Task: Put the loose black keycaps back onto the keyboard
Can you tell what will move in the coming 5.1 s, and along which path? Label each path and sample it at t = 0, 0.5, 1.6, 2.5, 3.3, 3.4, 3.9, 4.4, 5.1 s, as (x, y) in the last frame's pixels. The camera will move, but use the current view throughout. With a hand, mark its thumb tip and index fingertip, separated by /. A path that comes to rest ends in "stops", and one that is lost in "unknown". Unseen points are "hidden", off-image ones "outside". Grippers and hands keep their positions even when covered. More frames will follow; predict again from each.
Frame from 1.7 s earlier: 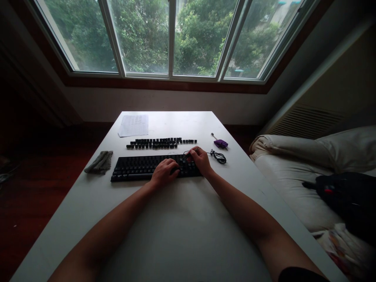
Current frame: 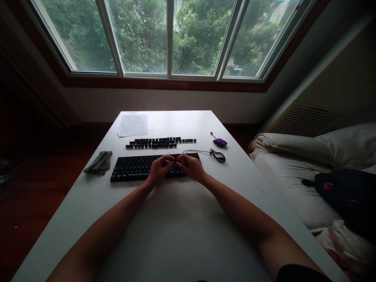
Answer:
small keycap puller: (179, 161) (179, 161) hidden hidden (187, 148) (186, 148) (185, 148) (182, 152) (184, 152)
black keycap: (176, 161) (175, 161) (179, 145) stops
left hand: (173, 163)/(174, 160) (173, 162)/(174, 161) (177, 172)/(180, 172) (177, 172)/(180, 171) (179, 174)/(183, 169) (179, 175)/(183, 168) (179, 176)/(181, 166) (177, 174)/(179, 164) (175, 172)/(178, 163)
right hand: (178, 164)/(178, 162) (178, 165)/(177, 161) (181, 146)/(180, 143) (179, 144)/(180, 143) (187, 146)/(183, 144) (186, 147)/(183, 144) (184, 148)/(181, 144) (181, 152)/(180, 152) (185, 150)/(185, 150)

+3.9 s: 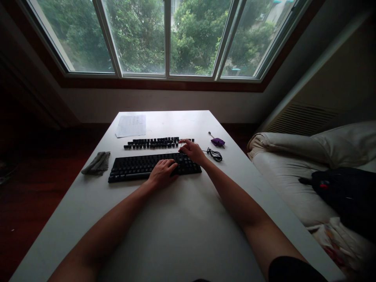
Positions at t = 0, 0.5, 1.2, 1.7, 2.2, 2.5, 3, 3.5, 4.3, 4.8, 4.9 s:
small keycap puller: (183, 148) (180, 151) (182, 152) (187, 151) (178, 155) (175, 155) (176, 155) (181, 155) (172, 159) hidden hidden
black keycap: hidden hidden hidden hidden hidden hidden hidden (180, 160) (169, 159) (181, 144) (182, 145)
left hand: (177, 175)/(179, 166) (175, 173)/(177, 164) (173, 171)/(176, 163) (173, 171)/(176, 164) (170, 163)/(172, 158) (169, 163)/(173, 160) (170, 162)/(171, 158) (166, 159)/(168, 156) (168, 159)/(168, 157) (173, 169)/(176, 164) (174, 171)/(176, 164)
right hand: (182, 148)/(179, 144) (179, 152)/(178, 151) (183, 150)/(183, 150) (188, 147)/(188, 147) (179, 152)/(179, 152) (177, 154)/(177, 154) (178, 152)/(178, 153) (181, 149)/(181, 154) (171, 163)/(169, 158) (183, 147)/(183, 144) (185, 148)/(184, 143)

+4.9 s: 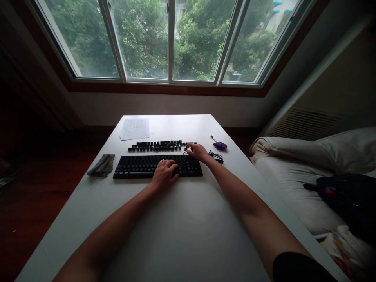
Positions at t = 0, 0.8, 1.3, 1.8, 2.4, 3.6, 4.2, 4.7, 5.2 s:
small keycap puller: hidden hidden hidden hidden (189, 149) (187, 154) (186, 156) (184, 158) (187, 155)
right hand: (188, 151)/(188, 147) (185, 149)/(185, 145) (185, 149)/(185, 146) (188, 138)/(185, 140) (190, 142)/(187, 142) (187, 150)/(185, 149) (188, 154)/(186, 153) (184, 156)/(184, 157) (186, 148)/(190, 155)

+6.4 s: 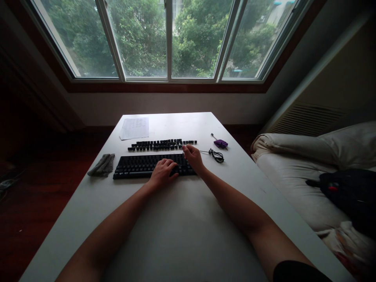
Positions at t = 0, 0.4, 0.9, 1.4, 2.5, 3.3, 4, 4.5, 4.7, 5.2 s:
small keycap puller: (185, 154) (184, 154) (192, 153) (193, 153) (180, 161) (185, 155) (175, 159) (177, 159) hidden hidden
black keycap: hidden hidden hidden hidden hidden (185, 160) (172, 161) (174, 160) (179, 152) (186, 146)
left hand: (177, 174)/(178, 166) (177, 174)/(178, 166) (177, 174)/(178, 166) (177, 174)/(178, 166) (176, 167)/(179, 167) (173, 163)/(172, 158) (173, 162)/(171, 162) (172, 162)/(172, 161) (173, 163)/(174, 163) (174, 166)/(176, 164)
right hand: (184, 147)/(188, 155) (182, 148)/(186, 156) (194, 141)/(195, 149) (199, 139)/(199, 148) (187, 147)/(186, 157) (184, 147)/(186, 154) (175, 164)/(175, 160) (177, 163)/(176, 159) (181, 155)/(181, 152) (188, 147)/(188, 145)

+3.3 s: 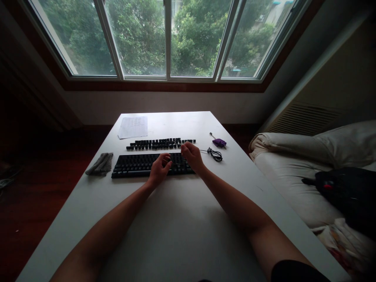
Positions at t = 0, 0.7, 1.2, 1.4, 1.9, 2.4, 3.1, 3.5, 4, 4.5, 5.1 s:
small keycap puller: (184, 154) (173, 158) (175, 158) hidden hidden hidden hidden hidden (189, 146) (186, 148) (189, 151)
black keycap: (183, 159) (171, 160) (172, 159) (177, 151) (185, 145) stops
left hand: (171, 162)/(171, 157) (171, 161)/(169, 161) (170, 161)/(171, 160) (171, 162)/(172, 162) (173, 165)/(174, 163) stops
right hand: (183, 146)/(184, 153) (173, 163)/(173, 159) (175, 162)/(174, 158) (180, 154)/(179, 151) (187, 146)/(186, 144) (186, 146)/(186, 143) (185, 144)/(186, 143) (186, 136)/(185, 139) (186, 138)/(186, 142) (184, 141)/(184, 145) (188, 142)/(186, 146)

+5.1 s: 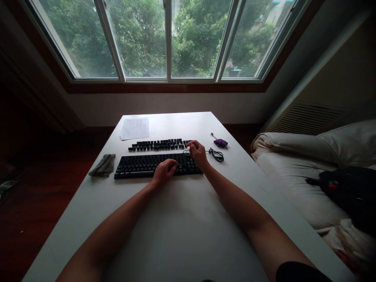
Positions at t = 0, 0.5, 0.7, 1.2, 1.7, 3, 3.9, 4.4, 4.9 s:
small keycap puller: (191, 151) (196, 151) (197, 150) (202, 149) (184, 157) (182, 160) (189, 155) (176, 156) (174, 159)
black keycap: hidden hidden hidden hidden hidden hidden (189, 160) (172, 157) (171, 159)
left hand: (175, 166)/(178, 165) (176, 167)/(178, 165) (176, 167)/(178, 165) (176, 167)/(179, 166) (178, 168)/(179, 163) (174, 167)/(179, 163) (173, 162)/(173, 158) stops
right hand: (190, 143)/(188, 147) (197, 140)/(196, 144) (198, 140)/(197, 144) (206, 137)/(205, 142) (186, 147)/(185, 152) (186, 150)/(186, 153) (191, 145)/(190, 149) (177, 156)/(176, 158) (174, 163)/(172, 159)

